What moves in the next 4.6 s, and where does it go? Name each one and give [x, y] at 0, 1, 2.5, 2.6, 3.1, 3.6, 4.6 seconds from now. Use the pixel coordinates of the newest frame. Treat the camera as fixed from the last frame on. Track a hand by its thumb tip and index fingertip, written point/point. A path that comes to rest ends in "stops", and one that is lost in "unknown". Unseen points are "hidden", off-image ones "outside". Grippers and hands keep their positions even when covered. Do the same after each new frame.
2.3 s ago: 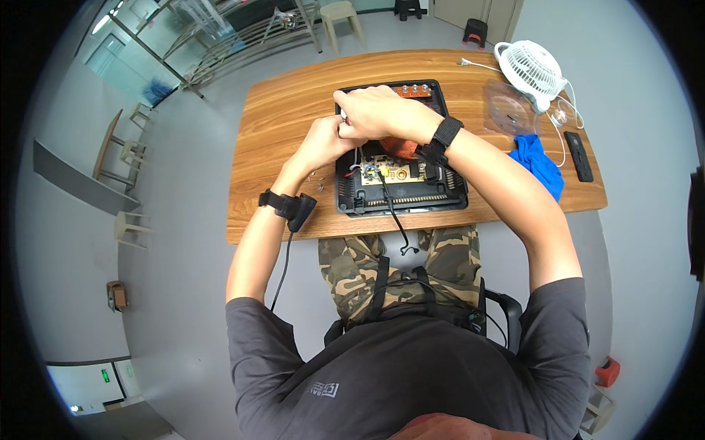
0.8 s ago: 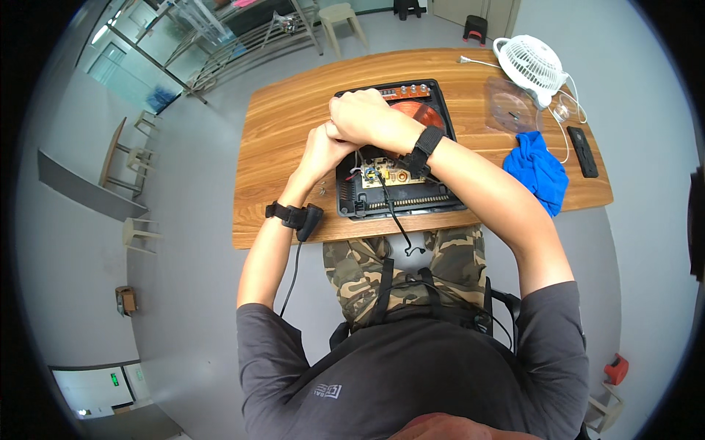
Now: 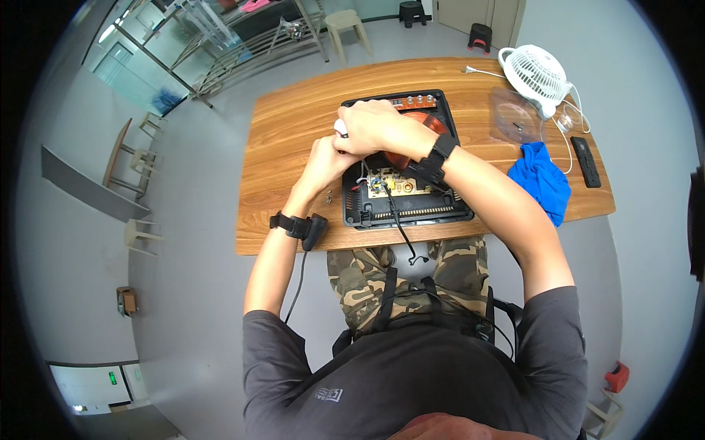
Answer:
left hand: [362, 155]/[355, 147] [366, 151]/[355, 144] [368, 160]/[360, 150] [369, 159]/[361, 149] [367, 155]/[356, 148] [365, 160]/[356, 152] [328, 163]/[324, 159]
right hand: [337, 141]/[352, 127] [340, 135]/[341, 118] [345, 145]/[352, 124] [345, 143]/[356, 127] [335, 145]/[354, 126] [347, 135]/[360, 122] [331, 121]/[355, 113]

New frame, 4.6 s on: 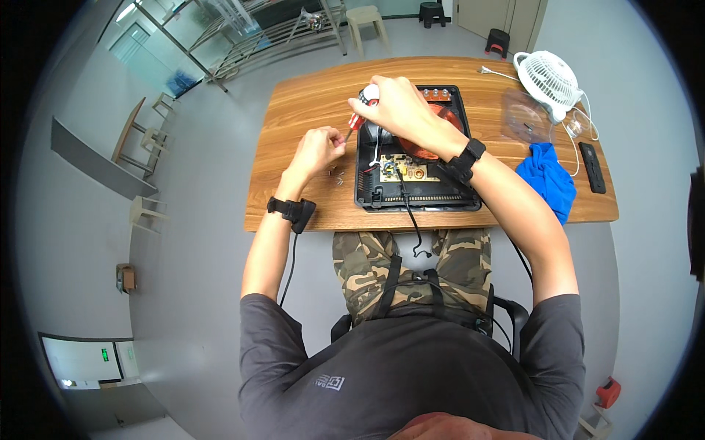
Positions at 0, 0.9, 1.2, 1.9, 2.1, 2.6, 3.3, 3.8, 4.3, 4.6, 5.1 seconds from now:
red and white screwdriver: [360, 113] [388, 124] [376, 130] [372, 138] [371, 139] [368, 140] [368, 140] [363, 144] [353, 138] [358, 137] [371, 134]
left hand: [343, 146]/[340, 142] [327, 167]/[326, 165] [327, 153]/[328, 147] [376, 166]/[375, 155] [376, 167]/[373, 154] [374, 168]/[373, 157] [373, 167]/[369, 155] [376, 165]/[367, 155] [371, 164]/[365, 152] [377, 157]/[370, 148] [382, 157]/[377, 148]
right hand: [352, 103]/[375, 98] [374, 118]/[394, 106] [364, 127]/[380, 113] [361, 141]/[377, 132] [360, 143]/[377, 133] [363, 146]/[378, 135] [364, 146]/[375, 132] [350, 140]/[374, 128] [350, 145]/[360, 132] [350, 133]/[368, 127] [362, 142]/[375, 121]

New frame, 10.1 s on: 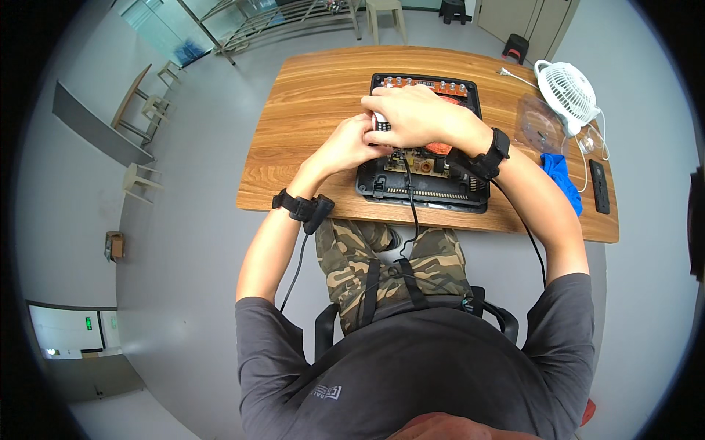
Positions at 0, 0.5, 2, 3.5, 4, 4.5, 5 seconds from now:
red and white screwdriver: [381, 125] [386, 125] [376, 117] [516, 104] [519, 136] [506, 155] [505, 157]
left hand: [390, 154]/[383, 133] [388, 152]/[379, 136] [369, 158]/[365, 146] [327, 156]/[323, 154] [325, 159]/[323, 155] [325, 160]/[323, 156] [339, 151]/[338, 147]
right hand: [369, 133]/[376, 108] [378, 130]/[379, 110] [359, 110]/[381, 95] [514, 104]/[524, 100] [514, 140]/[524, 130] [505, 165]/[518, 160] [498, 168]/[514, 164]

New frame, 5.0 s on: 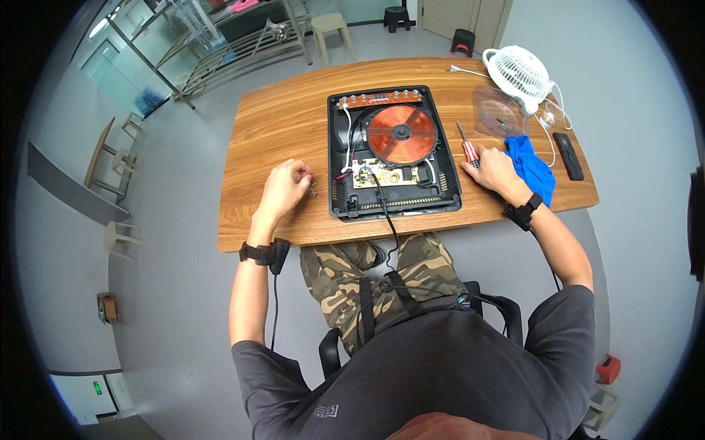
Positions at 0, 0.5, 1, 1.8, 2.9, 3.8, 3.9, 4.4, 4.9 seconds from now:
round copper induction coil: [402, 132] [401, 133] [397, 135] [393, 131] [391, 141] stops
left hand: [308, 178]/[306, 174] [357, 184]/[359, 164] [363, 174]/[359, 168] [337, 175]/[339, 167] [345, 174]/[338, 170] [343, 171]/[341, 172] [344, 174]/[342, 175] [347, 172]/[341, 175] [351, 174]/[341, 167]
right hand: [465, 163]/[480, 155] [430, 124]/[444, 123] [418, 123]/[431, 123] [414, 111]/[419, 120] [415, 124]/[423, 133] [416, 124]/[423, 131] [416, 124]/[423, 130] [418, 123]/[426, 131] [419, 123]/[430, 133]

